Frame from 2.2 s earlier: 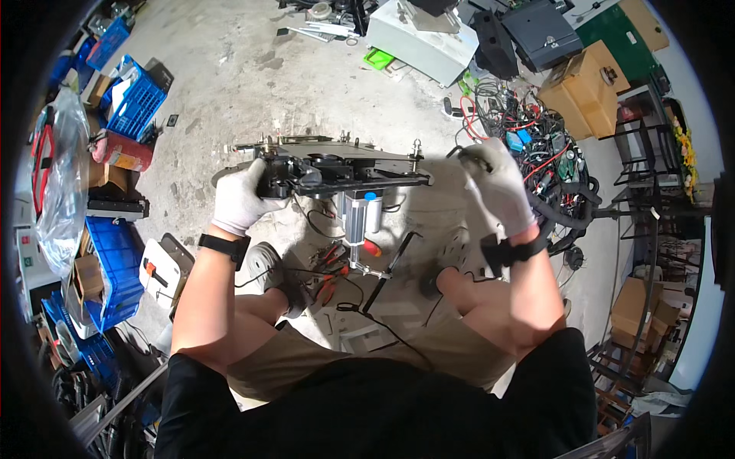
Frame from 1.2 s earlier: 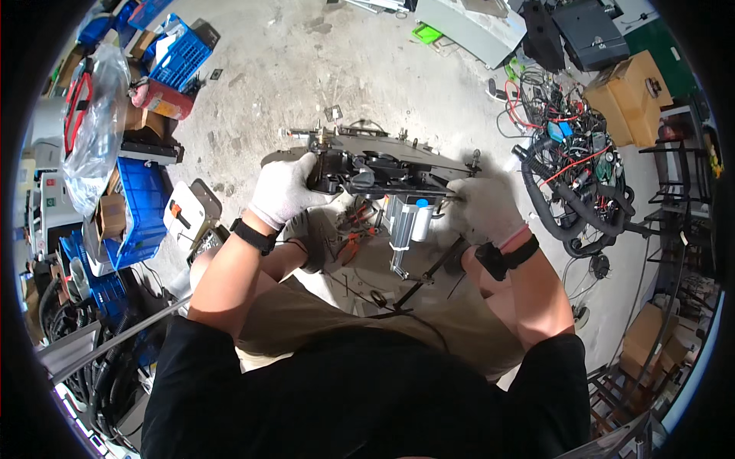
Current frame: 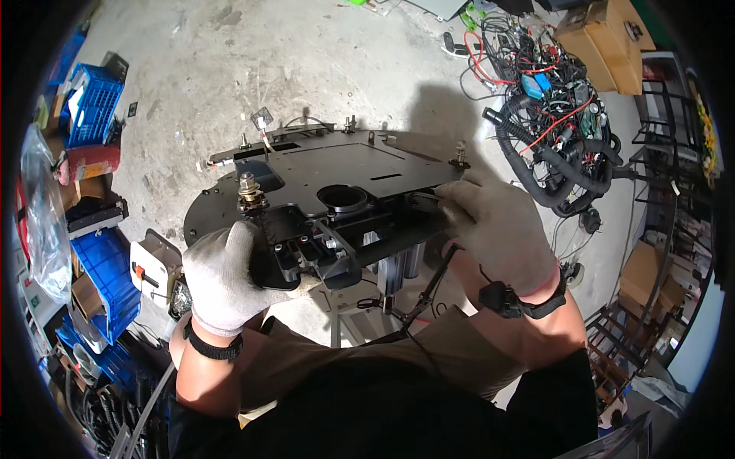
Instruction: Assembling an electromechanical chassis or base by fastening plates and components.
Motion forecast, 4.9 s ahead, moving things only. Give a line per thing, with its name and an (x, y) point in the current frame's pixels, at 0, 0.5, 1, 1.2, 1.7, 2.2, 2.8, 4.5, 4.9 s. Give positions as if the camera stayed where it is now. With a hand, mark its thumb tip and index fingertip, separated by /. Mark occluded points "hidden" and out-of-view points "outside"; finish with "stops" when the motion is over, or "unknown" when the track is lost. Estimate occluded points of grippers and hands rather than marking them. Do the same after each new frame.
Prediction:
black metal chassis plate assembly: (335, 195) (341, 199) (340, 201) (340, 204) (325, 206) stops
L-shaped hex key: hidden hidden hidden hidden (378, 212) (397, 206) (399, 215) (404, 213) (407, 213)
left hand: (312, 276)/(253, 250) (309, 281)/(264, 256) (318, 287)/(258, 258) (304, 286)/(255, 262) (268, 277)/(233, 247) (278, 278)/(234, 248) (275, 279)/(234, 244) (288, 278)/(234, 252) (294, 274)/(241, 246)
right hand: (451, 209)/(443, 197) (437, 216)/(430, 208) (436, 210)/(428, 210) (435, 209)/(426, 212) (414, 230)/(413, 222) (430, 233)/(426, 214) (434, 237)/(438, 230) (440, 244)/(423, 217) (440, 247)/(434, 233)

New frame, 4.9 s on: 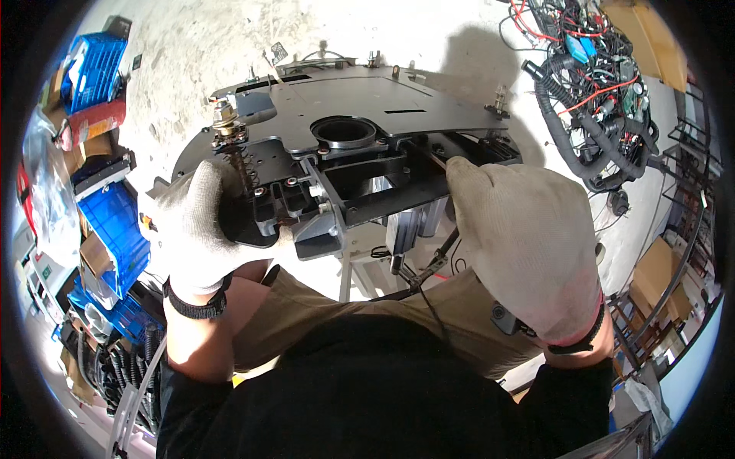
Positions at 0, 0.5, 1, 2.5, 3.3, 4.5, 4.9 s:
L-shaped hex key: (435, 158) (435, 150) (440, 144) (436, 173) (457, 156) (445, 167) (450, 149)
left hand: (294, 224)/(233, 192) (303, 218)/(243, 187) (300, 218)/(235, 176) (308, 227)/(239, 189) (301, 224)/(234, 191) (305, 213)/(235, 181) (307, 218)/(237, 178)
right hand: (473, 206)/(467, 187) (475, 188)/(467, 174) (477, 165)/(467, 149) (461, 227)/(470, 215) (503, 180)/(499, 176) (478, 215)/(480, 196) (490, 198)/(494, 193)

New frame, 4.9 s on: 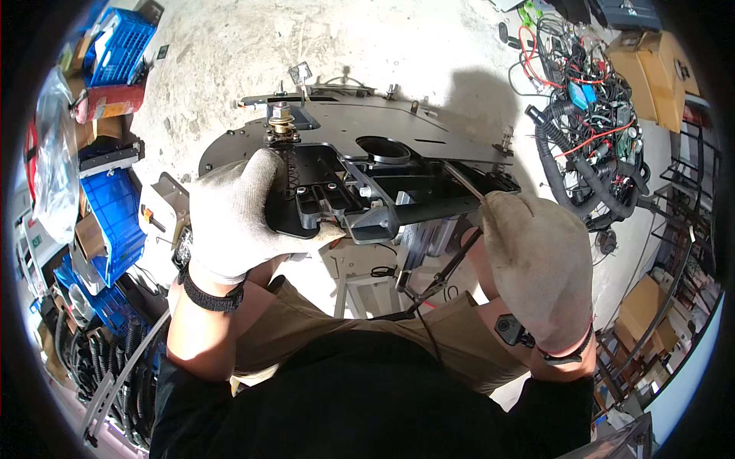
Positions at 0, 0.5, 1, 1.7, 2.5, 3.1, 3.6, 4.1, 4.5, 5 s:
L-shaped hex key: (465, 182) (464, 194) (469, 189) (470, 192) (470, 168) (468, 165) hidden hidden hidden hidden
right hand: (495, 225)/(498, 221) (493, 232)/(496, 226) (503, 225)/(500, 212) (503, 222)/(505, 216) (505, 179)/(506, 172) (499, 173)/(508, 175) (450, 241)/(484, 169) (443, 221)/(474, 170) (437, 202)/(455, 193) (433, 205)/(444, 192)

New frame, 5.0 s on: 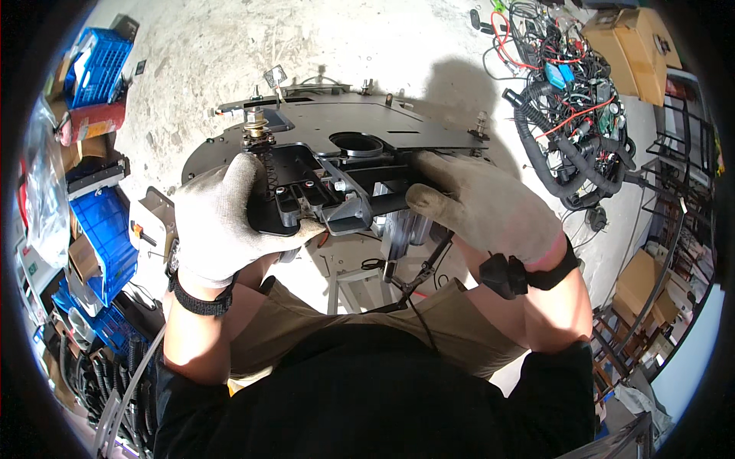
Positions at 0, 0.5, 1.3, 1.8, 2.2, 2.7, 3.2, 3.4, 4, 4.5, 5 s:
black metal chassis plate assembly: (342, 149) (342, 150) (338, 147) (340, 150) (339, 153) (342, 156) (362, 139) (378, 110) (383, 92) (376, 100) (365, 102)
L-shaped hex key: hidden hidden (431, 164) (519, 166) (502, 208) (507, 180) (511, 151) hidden hidden hidden (414, 140)
left hand: (315, 223)/(259, 186) (315, 224)/(256, 186) (314, 223)/(257, 179) (308, 223)/(250, 187) (307, 231)/(252, 196) (304, 235)/(247, 202) (303, 180)/(245, 144) (326, 123)/(268, 95) (348, 100)/(292, 64) (359, 103)/(294, 67) (360, 91)/(312, 33)
right hand: (407, 192)/(420, 179) (404, 203)/(414, 182) (462, 184)/(454, 164) (564, 161)/(575, 138) (509, 167)/(493, 130) (496, 167)/(488, 152) (546, 117)/(538, 122) (524, 131)/(527, 141) (433, 171)/(426, 163) (525, 173)/(500, 178) (584, 76)/(529, 113)

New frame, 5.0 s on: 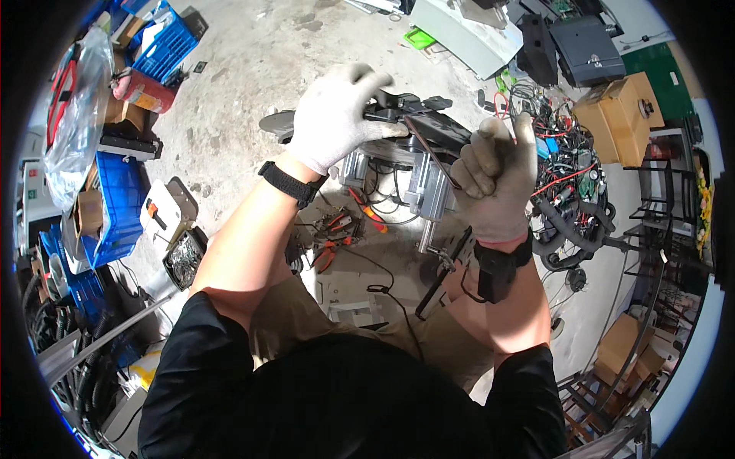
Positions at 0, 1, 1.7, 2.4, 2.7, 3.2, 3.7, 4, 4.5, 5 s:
black metal chassis plate assembly: (400, 133) (409, 148) (409, 148) (400, 159) (387, 158) (379, 159) stops
L-shaped hex key: (430, 149) (436, 128) hidden hidden (445, 171) (445, 175) (444, 180) (436, 177) (425, 178) (426, 178)
left hand: (398, 125)/(378, 82) (399, 124)/(398, 113) (396, 117)/(379, 109) (336, 141)/(334, 143) (326, 170)/(326, 167) (328, 187)/(327, 177) (332, 171)/(320, 168) (326, 170)/(319, 167) (329, 175)/(325, 171) (332, 174)/(329, 169)
right hand: (527, 116)/(491, 132) (527, 77)/(491, 69) (561, 120)/(537, 129) (479, 175)/(477, 172) (462, 177)/(460, 178) (490, 186)/(486, 174) (469, 202)/(466, 194) (460, 200)/(462, 194) (448, 201)/(448, 194) (449, 199)/(448, 199)

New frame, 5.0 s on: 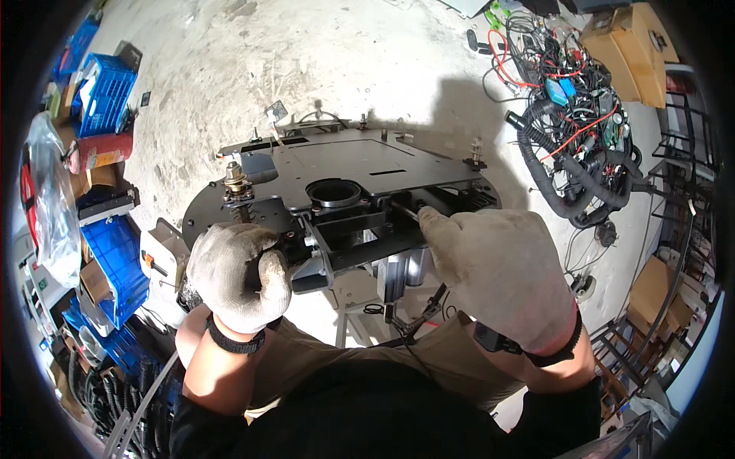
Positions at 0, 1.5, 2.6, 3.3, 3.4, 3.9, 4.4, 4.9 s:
black metal chassis plate assembly: (335, 193) (319, 186) (321, 180) (319, 179) (315, 184) (320, 184) stops
L-shaped hex key: (408, 212) hidden hidden (406, 206) (407, 210) (416, 205) (420, 201) hidden
left hand: (273, 249)/(268, 241) (254, 203)/(260, 183) (258, 209)/(263, 189) (262, 210)/(265, 187) (262, 213)/(264, 189) (257, 216)/(265, 197) (258, 213)/(261, 191) (259, 210)/(265, 194)
right hand: (444, 244)/(445, 238) (417, 222)/(426, 226) (455, 213)/(439, 201) (432, 233)/(438, 234) (436, 239)/(439, 236) (456, 225)/(446, 207) (451, 212)/(446, 205) (459, 202)/(486, 203)

